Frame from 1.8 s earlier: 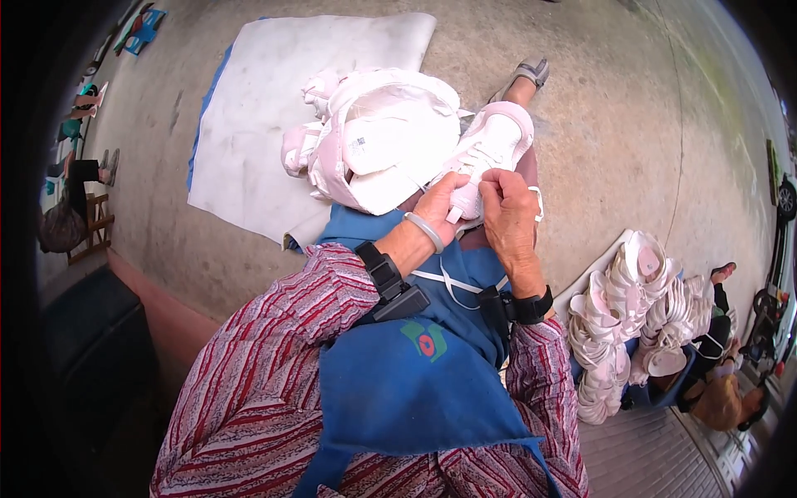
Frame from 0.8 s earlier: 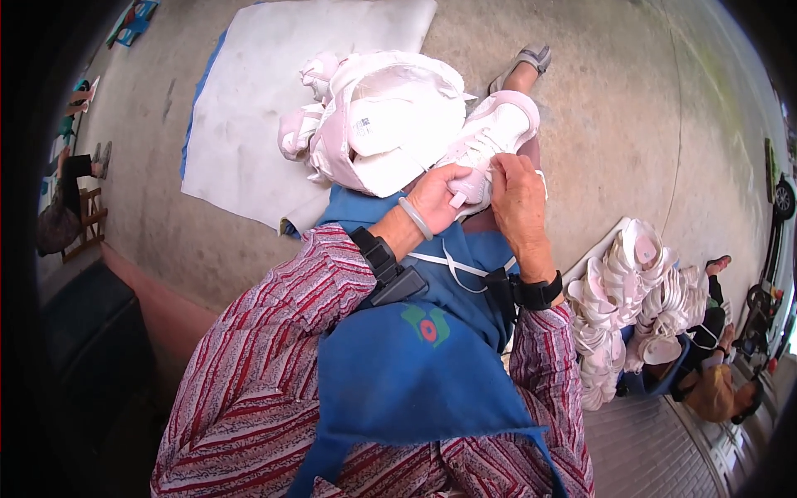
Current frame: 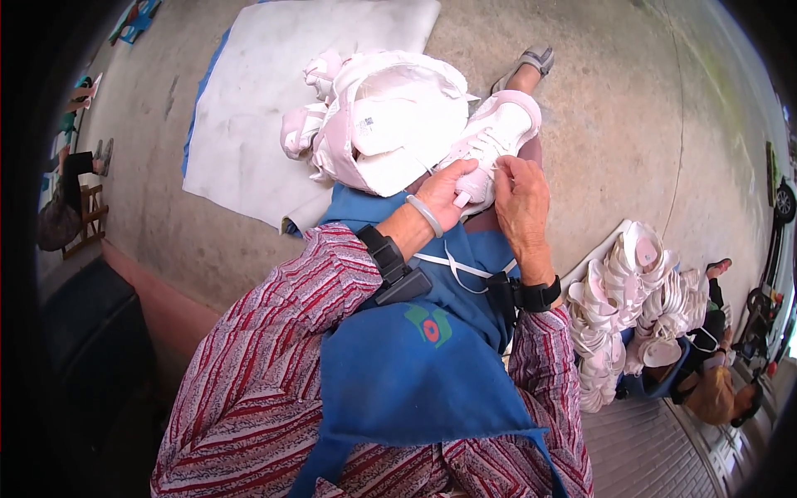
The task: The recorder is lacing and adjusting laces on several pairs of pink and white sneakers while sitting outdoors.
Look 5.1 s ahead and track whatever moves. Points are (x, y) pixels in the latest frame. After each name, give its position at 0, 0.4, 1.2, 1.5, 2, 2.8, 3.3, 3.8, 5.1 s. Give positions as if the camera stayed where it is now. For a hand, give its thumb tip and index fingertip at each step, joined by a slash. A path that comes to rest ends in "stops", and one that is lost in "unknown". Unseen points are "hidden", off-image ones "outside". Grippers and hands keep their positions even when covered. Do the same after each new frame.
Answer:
white shoelace: (486, 148) (478, 144) (500, 160) (504, 173) (487, 164) (496, 168) (487, 156) (483, 154) (479, 151)
left hand: (474, 160)/(483, 155) (475, 161)/(486, 159) (457, 183)/(453, 177) (461, 147)/(466, 173) (398, 124)/(402, 162) (169, 72)/(188, 63) (444, 133)/(452, 122) (453, 138)/(445, 136) (438, 127)/(432, 128)
right hand: (501, 170)/(502, 162) (488, 168)/(488, 163) (394, 211)/(388, 218) (321, 389)/(321, 373) (503, 192)/(507, 188) (544, 210)/(541, 217) (543, 204)/(547, 193) (517, 197)/(515, 188) (549, 214)/(547, 203)

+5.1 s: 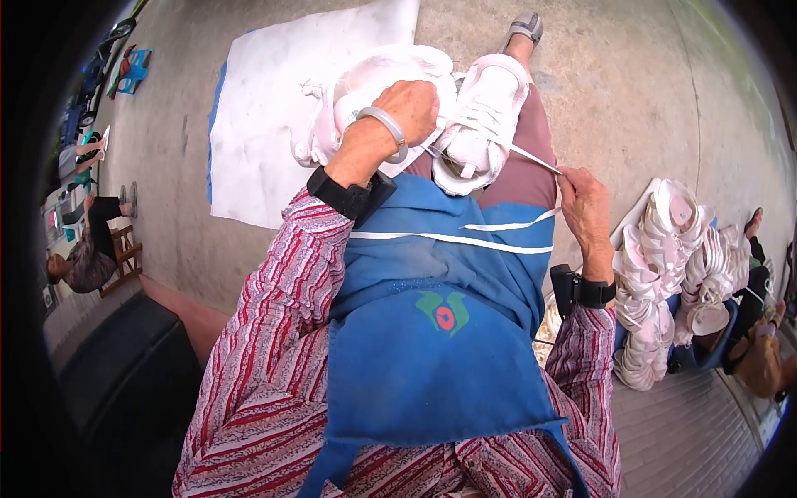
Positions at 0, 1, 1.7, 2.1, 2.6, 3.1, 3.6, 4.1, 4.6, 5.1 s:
white shoelace: (477, 124) (480, 127) (478, 129) (481, 127) (482, 130) (472, 114) (462, 108) (458, 111) (469, 134) (470, 130)
left hand: (429, 107)/(424, 111) (427, 130)/(421, 133) (422, 141)/(419, 144) (421, 148)/(418, 147) (422, 143)/(417, 141) (454, 85)/(445, 78) (439, 75)/(438, 72) (428, 93)/(430, 77) (461, 177)/(469, 172) (465, 170)/(468, 157)
right hand: (565, 178)/(561, 168) (565, 192)/(562, 185) (539, 184)/(560, 159) (541, 189)/(561, 162) (540, 190)/(559, 161) (471, 161)/(470, 146) (475, 143)/(479, 132) (470, 143)/(482, 144) (471, 157)/(475, 157) (478, 133)/(480, 118)

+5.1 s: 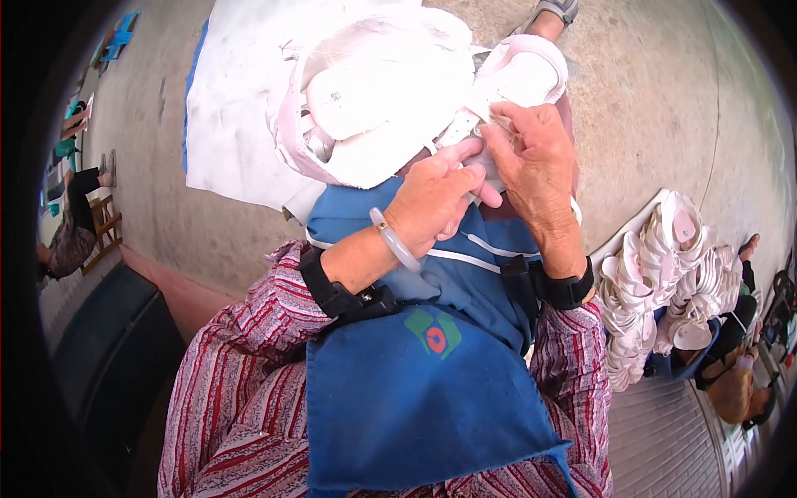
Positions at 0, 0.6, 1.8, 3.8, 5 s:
white shoelace: (488, 123) (474, 126) (510, 122) (506, 114) (501, 120)
left hand: (477, 174)/(480, 152) (469, 141)/(473, 149) (504, 166)/(509, 151) (474, 141)/(491, 138) (477, 165)/(492, 142)
right hand: (498, 128)/(502, 110) (482, 126)/(478, 111) (569, 98)/(559, 96) (532, 146)/(528, 136) (501, 145)/(499, 137)

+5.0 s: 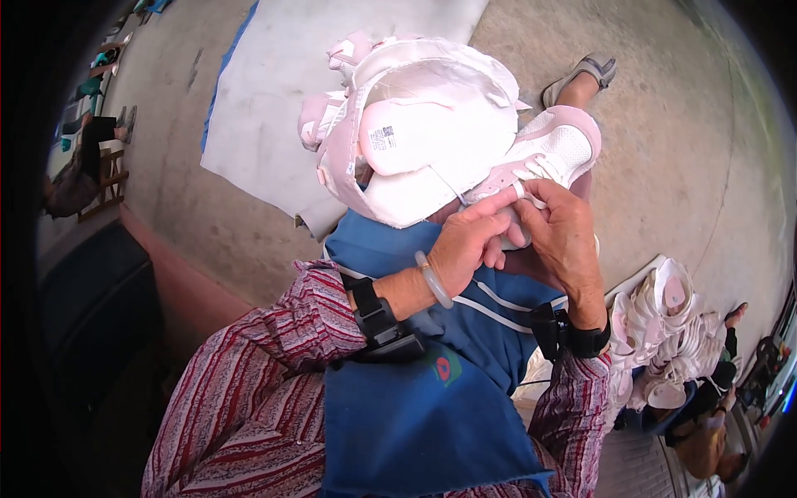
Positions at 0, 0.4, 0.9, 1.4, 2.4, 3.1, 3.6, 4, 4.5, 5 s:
pink and white sneaker: (536, 164) (514, 147) (519, 165) (519, 165) (519, 165) (519, 165) (520, 166) (524, 168) stops
white shoelace: (529, 177) (505, 157) (524, 175) (531, 194) (546, 204) (526, 181) (522, 175) (525, 177) (530, 180) (536, 180)
left hand: (499, 217)/(515, 195) (493, 196)/(498, 169) (379, 140)/(389, 159) (124, 148)/(128, 162) outside (491, 165)/(484, 160) (481, 145)/(477, 139) (474, 179)/(468, 172) (484, 158)/(474, 155) (488, 161)/(479, 157)
right hand: (525, 202)/(524, 193) (512, 181)/(506, 174) (572, 199)/(582, 191) (537, 245)/(539, 234) (590, 268)/(578, 266) (541, 291)/(543, 278) (522, 299)/(524, 297) (560, 284)/(561, 277) (544, 260)/(548, 260) (538, 229)/(542, 226)

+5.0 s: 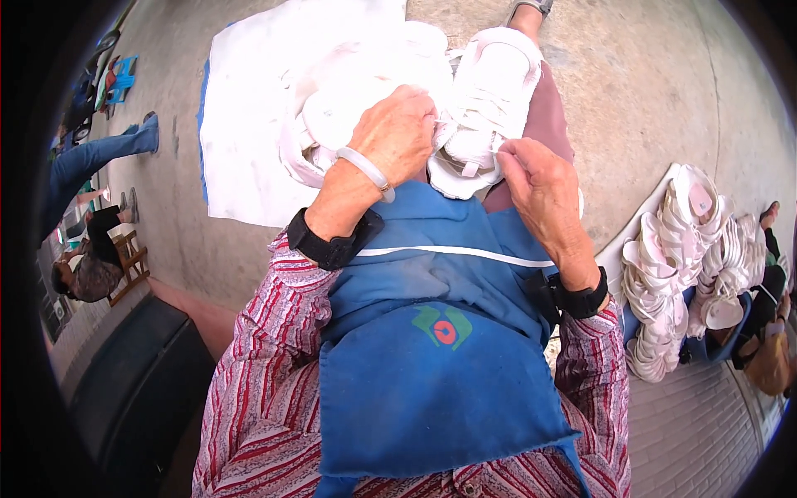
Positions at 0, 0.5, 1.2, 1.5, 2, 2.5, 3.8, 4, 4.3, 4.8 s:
pink and white sneaker: (484, 111) (486, 110) (484, 111) (490, 111) (485, 108) (484, 115) (483, 97) (482, 96) (483, 94) (474, 123)
white shoelace: (484, 117) (486, 115) (481, 112) (490, 111) (487, 107) (488, 114) (483, 114) (483, 113) (481, 112) (475, 144)
left hand: (433, 117)/(428, 117) (436, 108)/(431, 107) (450, 131)/(438, 116) (445, 125)/(443, 110) (446, 117)/(459, 107) (461, 120)/(464, 117) (466, 155)/(472, 155) (462, 150)/(467, 152) (460, 147)/(468, 156) (455, 184)/(464, 186)
right hand: (504, 161)/(509, 158) (520, 151)/(524, 148) (499, 157)/(517, 146) (502, 159)/(523, 145) (509, 150)/(510, 132) (501, 151)/(500, 143) (499, 153)/(497, 147) (503, 152)/(505, 150) (496, 152)/(500, 151) (493, 204)/(492, 206)

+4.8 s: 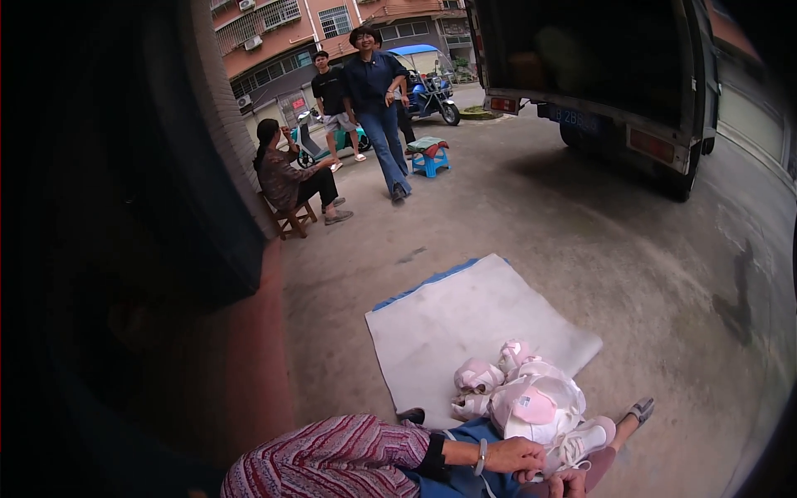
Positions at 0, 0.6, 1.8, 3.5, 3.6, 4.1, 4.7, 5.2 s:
left hand: (540, 464)/(539, 470) (518, 474)/(513, 481) (555, 447)/(560, 455) (526, 462)/(512, 473) (525, 460)/(511, 471) (522, 459)/(507, 470) (515, 463)/(498, 472) (540, 464)/(537, 468)
right hand: (557, 477)/(555, 478) (536, 467)/(534, 468) (499, 457)/(500, 457) (570, 468)/(570, 463) (571, 468)/(571, 461) (567, 463)/(570, 466) (590, 450)/(590, 445) (556, 476)/(569, 479)

